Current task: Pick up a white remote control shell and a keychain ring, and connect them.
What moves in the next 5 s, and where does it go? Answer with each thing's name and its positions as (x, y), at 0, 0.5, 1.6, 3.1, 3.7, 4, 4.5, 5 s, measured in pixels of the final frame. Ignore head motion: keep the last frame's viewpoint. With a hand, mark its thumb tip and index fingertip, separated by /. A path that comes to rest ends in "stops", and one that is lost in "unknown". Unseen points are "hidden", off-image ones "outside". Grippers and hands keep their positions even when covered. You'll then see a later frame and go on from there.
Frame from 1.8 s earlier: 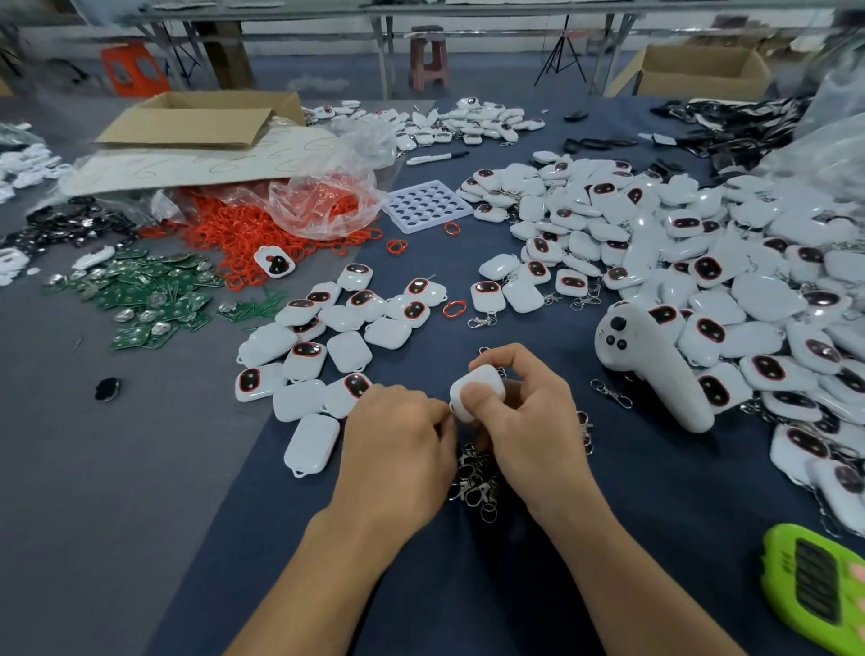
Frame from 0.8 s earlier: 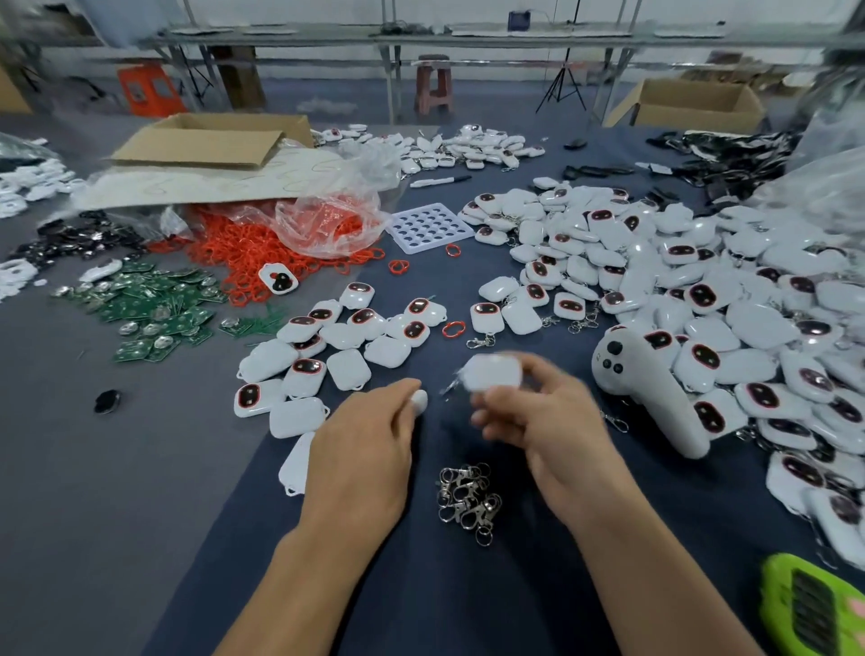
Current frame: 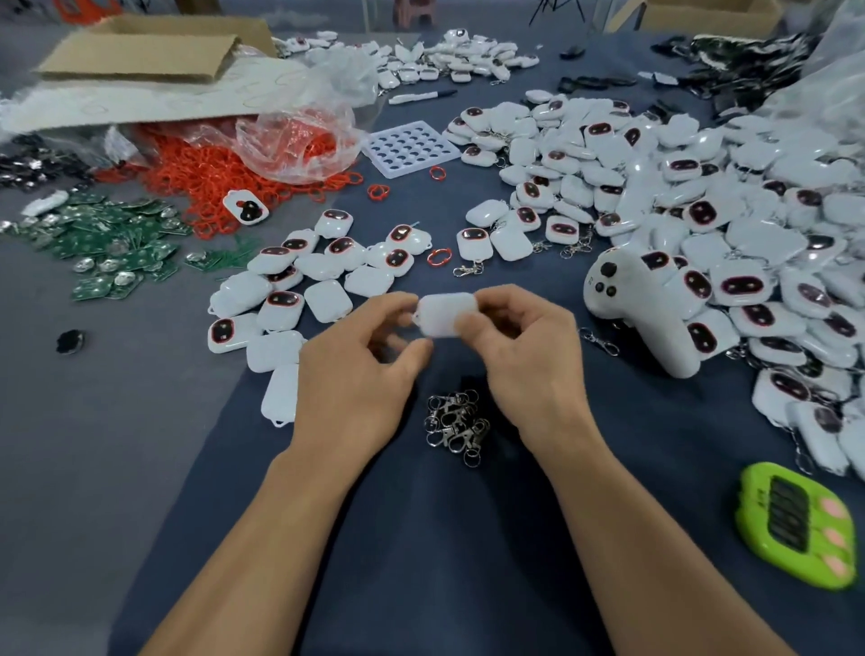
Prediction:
white remote control shell: (446, 314) (501, 297) (473, 345) (490, 334) (480, 340) (471, 340) (468, 323) (459, 332)
metal keychain ring with clasp: hidden (452, 405) hidden (443, 350) (437, 352) (415, 348) (423, 348) (430, 347)
left hand: (427, 344)/(427, 306) (455, 403)/(462, 399) (423, 352)/(447, 331) (434, 354)/(440, 339) (426, 366)/(440, 355) (403, 356)/(413, 345) (422, 352)/(426, 359) (426, 353)/(442, 351)
right hand: (459, 315)/(459, 310) (507, 308)/(506, 293) (437, 357)/(432, 354) (450, 339)/(444, 337) (439, 347)/(432, 343) (428, 347)/(431, 328) (461, 332)/(464, 300) (449, 328)/(458, 317)

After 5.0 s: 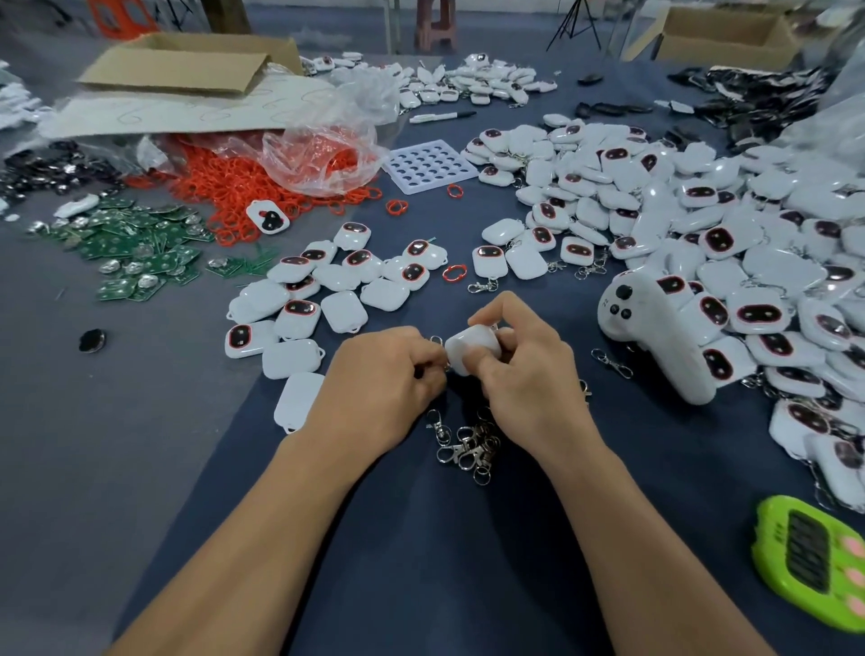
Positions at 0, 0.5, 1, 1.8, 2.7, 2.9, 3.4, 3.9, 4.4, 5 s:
white remote control shell: (473, 349) (482, 348) (482, 350) (482, 340) (484, 334) (478, 336) (476, 340) (472, 344) (466, 349) (461, 350)
metal keychain ring with clasp: (443, 363) (443, 353) (450, 359) (448, 351) (453, 343) (448, 342) (443, 354) (436, 356) (417, 341) (415, 327)
left hand: (438, 368)/(455, 366) (444, 364)/(463, 349) (450, 364)/(454, 362) (442, 352)/(432, 375) (452, 346)/(459, 353) (452, 348)/(465, 361) (440, 353)/(427, 383) (431, 359)/(413, 391) (425, 344)/(431, 331) (416, 331)/(424, 322)
right hand: (463, 343)/(472, 333) (482, 352)/(485, 332) (482, 352)/(488, 335) (478, 337)/(485, 324) (481, 329)/(483, 318) (479, 327)/(478, 317) (469, 339)/(477, 322) (467, 340)/(474, 325) (456, 357)/(453, 340) (458, 353)/(455, 352)

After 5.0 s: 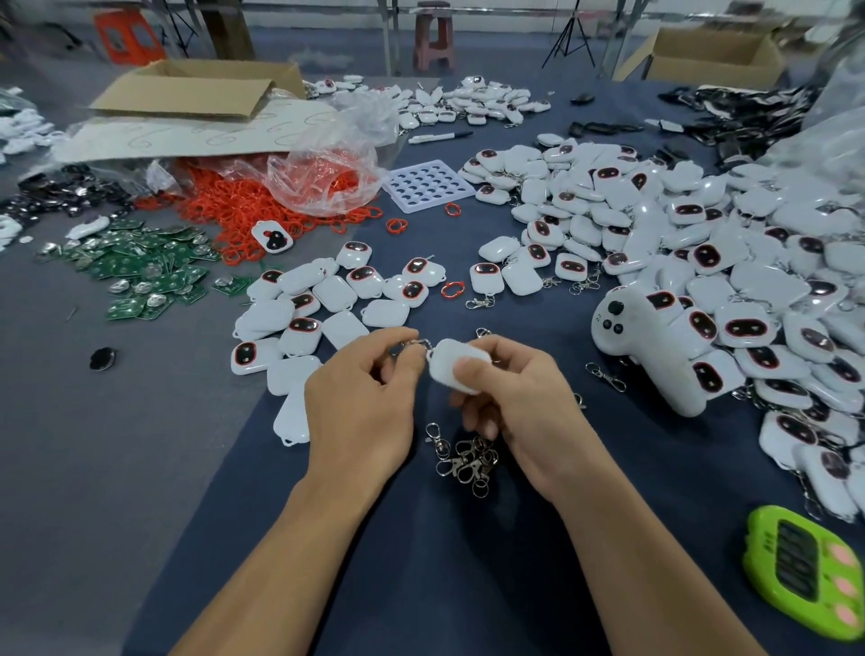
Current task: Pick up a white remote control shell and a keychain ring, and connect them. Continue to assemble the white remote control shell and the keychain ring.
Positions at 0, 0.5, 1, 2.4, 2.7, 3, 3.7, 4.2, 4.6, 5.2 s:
white remote control shell: (291, 419) (291, 419) hidden (490, 347) (501, 368) (510, 368) (475, 392) (495, 383) (481, 399) (482, 395)
metal keychain ring with clasp: hidden hidden hidden (450, 444) (449, 428) (437, 431) (433, 396) (440, 400) (432, 405) (434, 409)
left hand: (416, 347)/(423, 339) (410, 355)/(406, 321) (312, 412)/(317, 348) (438, 438)/(456, 438) (439, 423)/(450, 425) (425, 416)/(436, 419) (416, 394)/(431, 404) (431, 405)/(439, 402) (423, 412)/(434, 402) (424, 403)/(439, 399)
right hand: (456, 368)/(453, 368) (499, 362)/(492, 297) (471, 378)/(457, 350) (481, 386)/(491, 337) (470, 399)/(474, 358) (456, 377)/(485, 375) (437, 403)/(442, 401) (443, 396)/(443, 389) (434, 413)/(437, 409) (434, 410)/(439, 411)

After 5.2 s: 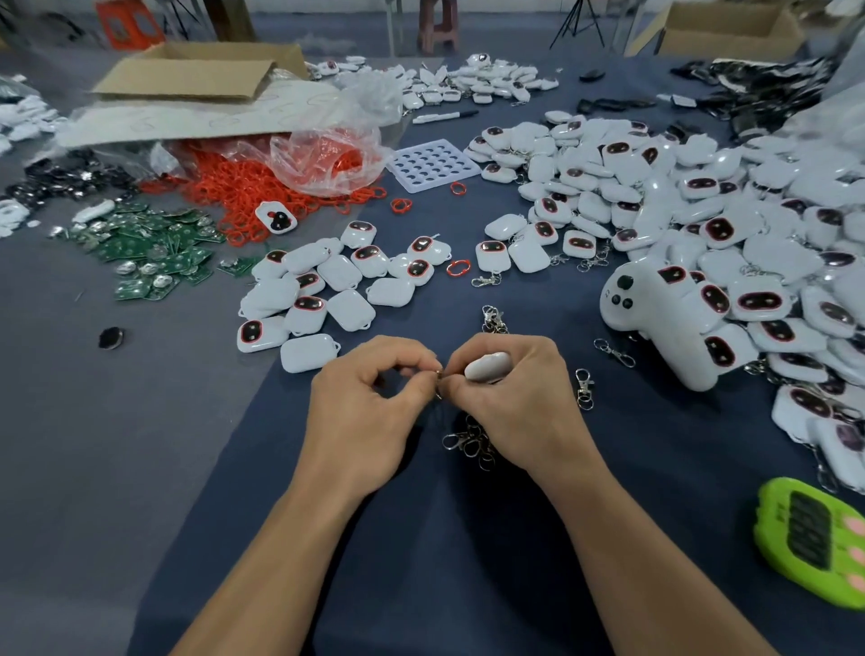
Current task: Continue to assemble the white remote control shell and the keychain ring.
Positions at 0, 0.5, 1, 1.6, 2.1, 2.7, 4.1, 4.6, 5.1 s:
white remote control shell: (488, 367) (493, 368) (494, 372) (503, 368) (505, 371) (508, 361) (479, 351) stops
metal keychain ring with clasp: (439, 383) (442, 375) (446, 381) (448, 386) (452, 397) (425, 366) (448, 381) (451, 381) (448, 375)
left hand: (430, 377)/(444, 372) (431, 380)/(443, 370) (433, 378)/(451, 364) (435, 391)/(452, 381) (438, 395)/(456, 386) (406, 366)/(419, 349) (443, 395)/(460, 389) (446, 394)/(459, 380) (439, 382)/(436, 382)
right hand: (440, 385)/(445, 385) (447, 383)/(450, 386) (456, 380)/(455, 380) (456, 382)/(450, 379) (459, 391)/(454, 392) (452, 374)/(455, 362) (476, 354)/(463, 325) (478, 355)/(467, 334) (476, 352)/(460, 325)

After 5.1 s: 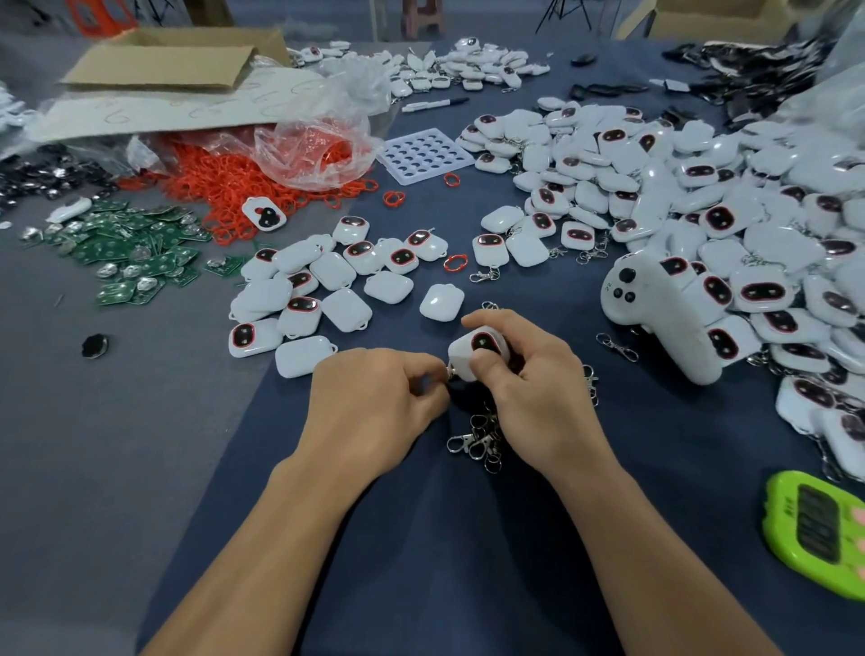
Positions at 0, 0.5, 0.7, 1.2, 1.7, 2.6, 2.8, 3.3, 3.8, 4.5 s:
metal keychain ring with clasp: (450, 375) hidden hidden hidden (448, 360) (445, 356) (442, 360) (444, 347) stops
left hand: (441, 383)/(438, 382) (438, 383)/(449, 385) (433, 386)/(431, 399) (445, 378)/(447, 375) (452, 363)/(440, 376) (452, 358)/(439, 377) (442, 359)/(440, 383) (445, 362)/(458, 346) (445, 354)/(437, 382) (446, 358)/(462, 361)
right hand: (478, 351)/(461, 323) (468, 358)/(449, 335) (465, 362)/(453, 351) (471, 363)/(457, 352) (478, 357)/(466, 336) (477, 352)/(468, 328) stops

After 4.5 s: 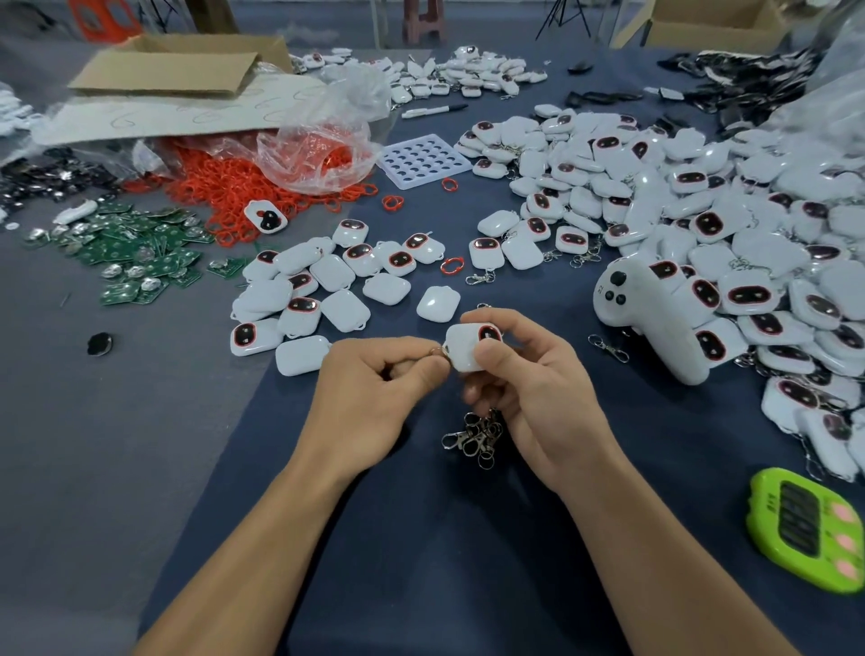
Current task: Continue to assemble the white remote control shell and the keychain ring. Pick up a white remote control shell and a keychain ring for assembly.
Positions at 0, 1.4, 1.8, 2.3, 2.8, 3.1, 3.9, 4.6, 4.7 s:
white remote control shell: (473, 346) (464, 353) (598, 272) hidden hidden hidden hidden hidden hidden
metal keychain ring with clasp: (443, 352) (424, 357) hidden hidden hidden hidden hidden hidden hidden
white remote control shell: (438, 304) (438, 304) (438, 304) (447, 306) (489, 341) (513, 330) (524, 352) (519, 356) (510, 353)
metal keychain ring with clasp: hidden hidden hidden hidden hidden hidden hidden (483, 392) (469, 369)
left hand: (441, 357)/(457, 360) (428, 358)/(433, 359) (422, 363)/(424, 319) (449, 336)/(444, 289) (492, 363)/(500, 311) (480, 380)/(492, 357) (448, 351)/(461, 343) (479, 387)/(486, 385) (465, 367)/(475, 361)
right hand: (470, 352)/(459, 328) (459, 358)/(456, 341) (566, 296)/(558, 266) (496, 351)/(488, 318) (478, 320)/(469, 307) (509, 331)/(503, 308) (488, 354)/(504, 339) (491, 358)/(501, 342) (483, 356)/(488, 344)

